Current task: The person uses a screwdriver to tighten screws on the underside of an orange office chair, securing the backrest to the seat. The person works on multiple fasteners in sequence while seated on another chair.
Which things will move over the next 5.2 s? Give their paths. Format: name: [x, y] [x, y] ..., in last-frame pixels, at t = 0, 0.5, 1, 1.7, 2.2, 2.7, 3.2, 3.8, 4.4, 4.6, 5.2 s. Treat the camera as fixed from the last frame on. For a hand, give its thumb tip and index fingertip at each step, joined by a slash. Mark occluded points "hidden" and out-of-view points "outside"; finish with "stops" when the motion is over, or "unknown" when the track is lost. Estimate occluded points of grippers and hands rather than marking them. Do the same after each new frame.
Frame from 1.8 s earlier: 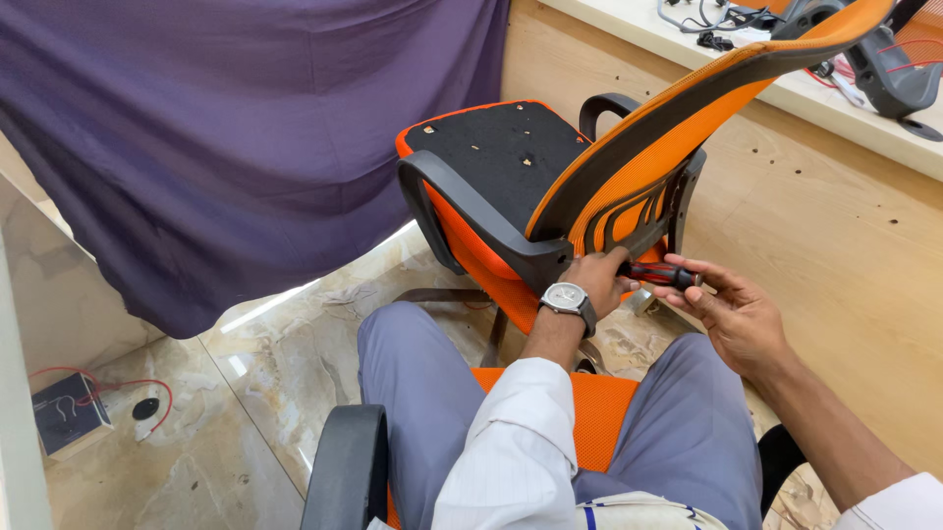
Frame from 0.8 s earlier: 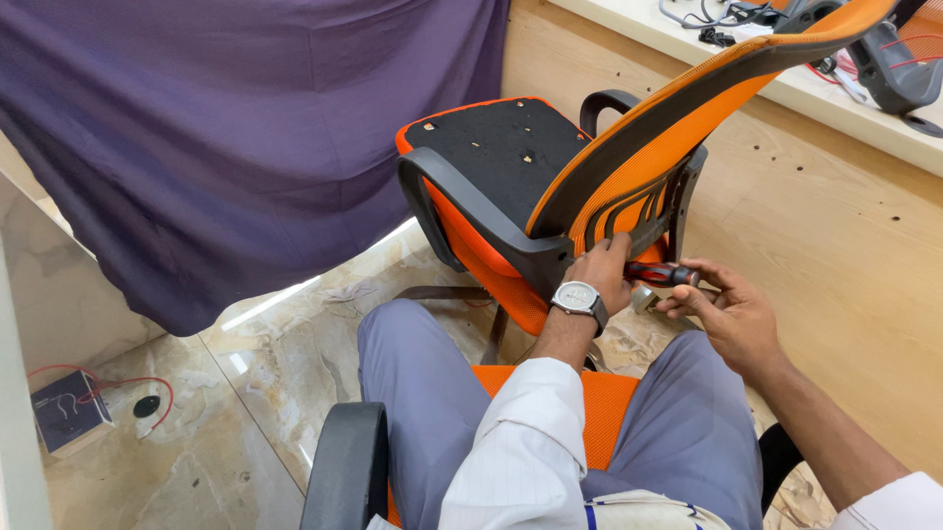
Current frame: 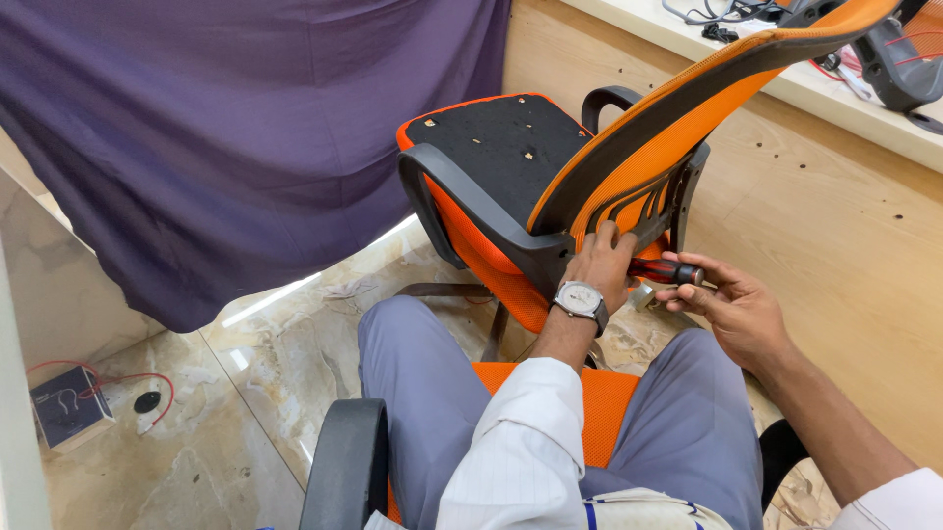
left hand: [629, 285]/[628, 249] [639, 280]/[629, 240] [631, 282]/[625, 243] [642, 282]/[626, 251] [642, 270]/[626, 247] [640, 281]/[625, 250] [640, 280]/[633, 250] [641, 277]/[635, 254] [641, 282]/[630, 253] [634, 281]/[629, 255] [631, 283]/[629, 252]
right hand: [688, 288]/[681, 257] [686, 281]/[682, 253] [679, 291]/[678, 258] [692, 289]/[690, 249] [698, 282]/[693, 252] [688, 286]/[689, 254] [691, 281]/[689, 258] [704, 281]/[707, 255] [705, 284]/[696, 257] [703, 287]/[699, 262] [692, 288]/[690, 263]

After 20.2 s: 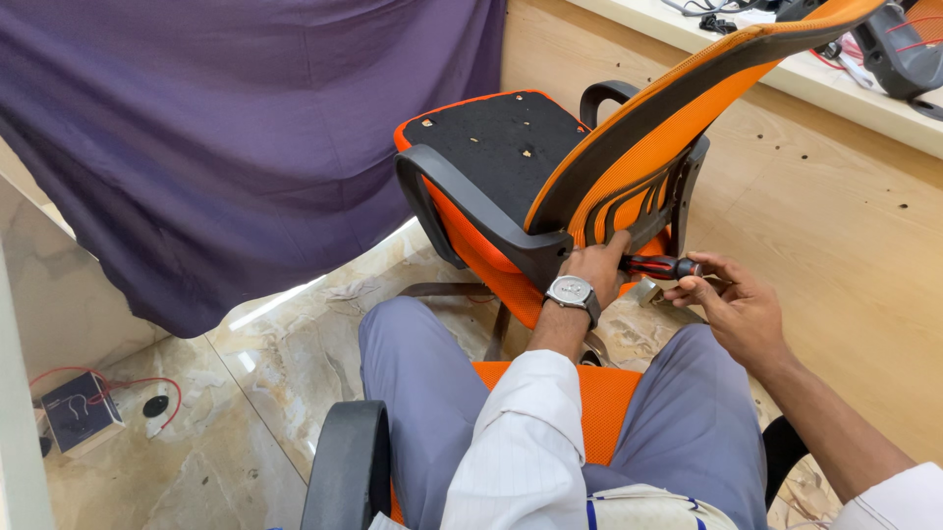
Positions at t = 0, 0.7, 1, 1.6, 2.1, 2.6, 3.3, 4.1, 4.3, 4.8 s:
left hand: [619, 274]/[620, 247] [625, 279]/[616, 245] [641, 280]/[624, 247] [639, 278]/[615, 236] [645, 280]/[623, 244] [637, 287]/[617, 242] [632, 277]/[626, 249] [629, 278]/[624, 242] [636, 278]/[634, 246] [645, 273]/[636, 248]

